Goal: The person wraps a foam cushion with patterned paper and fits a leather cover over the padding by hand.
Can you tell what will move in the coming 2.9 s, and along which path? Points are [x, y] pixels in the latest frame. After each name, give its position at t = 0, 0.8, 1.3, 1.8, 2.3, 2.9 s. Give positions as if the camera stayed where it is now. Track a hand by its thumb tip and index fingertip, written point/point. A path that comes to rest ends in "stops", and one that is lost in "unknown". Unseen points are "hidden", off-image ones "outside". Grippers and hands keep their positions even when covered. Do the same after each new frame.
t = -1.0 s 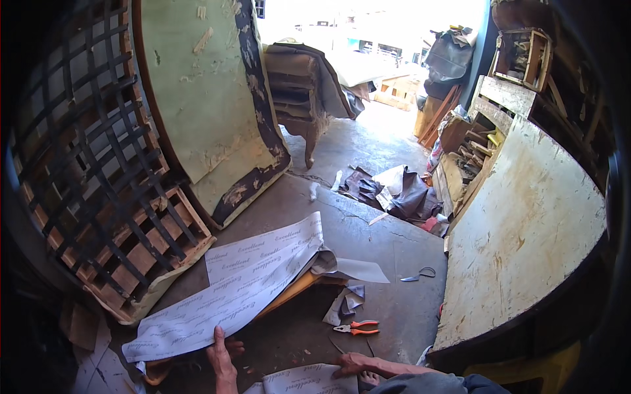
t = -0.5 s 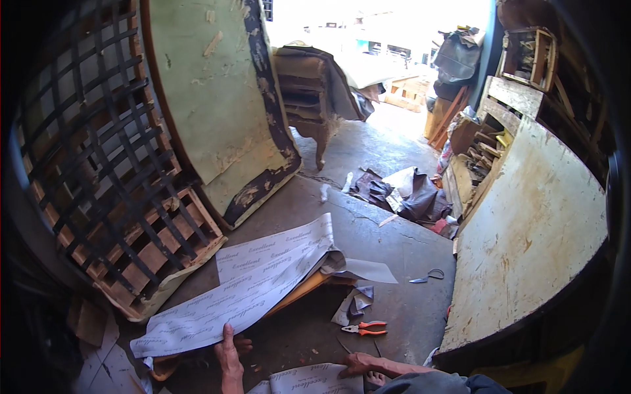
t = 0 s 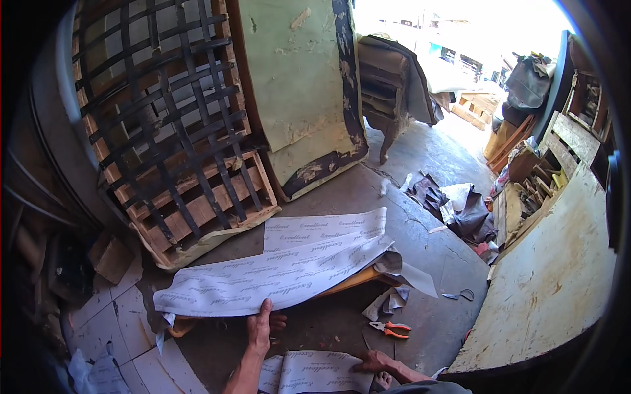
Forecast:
foam cushion covered in white patterned sheet: [274, 282] [291, 313] [284, 316] stops
left hand: [268, 299]/[274, 306] [287, 349]/[294, 347] [294, 352]/[301, 351] stops
right hand: [351, 367]/[351, 358] [356, 368]/[354, 358] [358, 366]/[360, 359] [364, 362]/[366, 361] [361, 363]/[366, 362] [359, 361]/[361, 358]

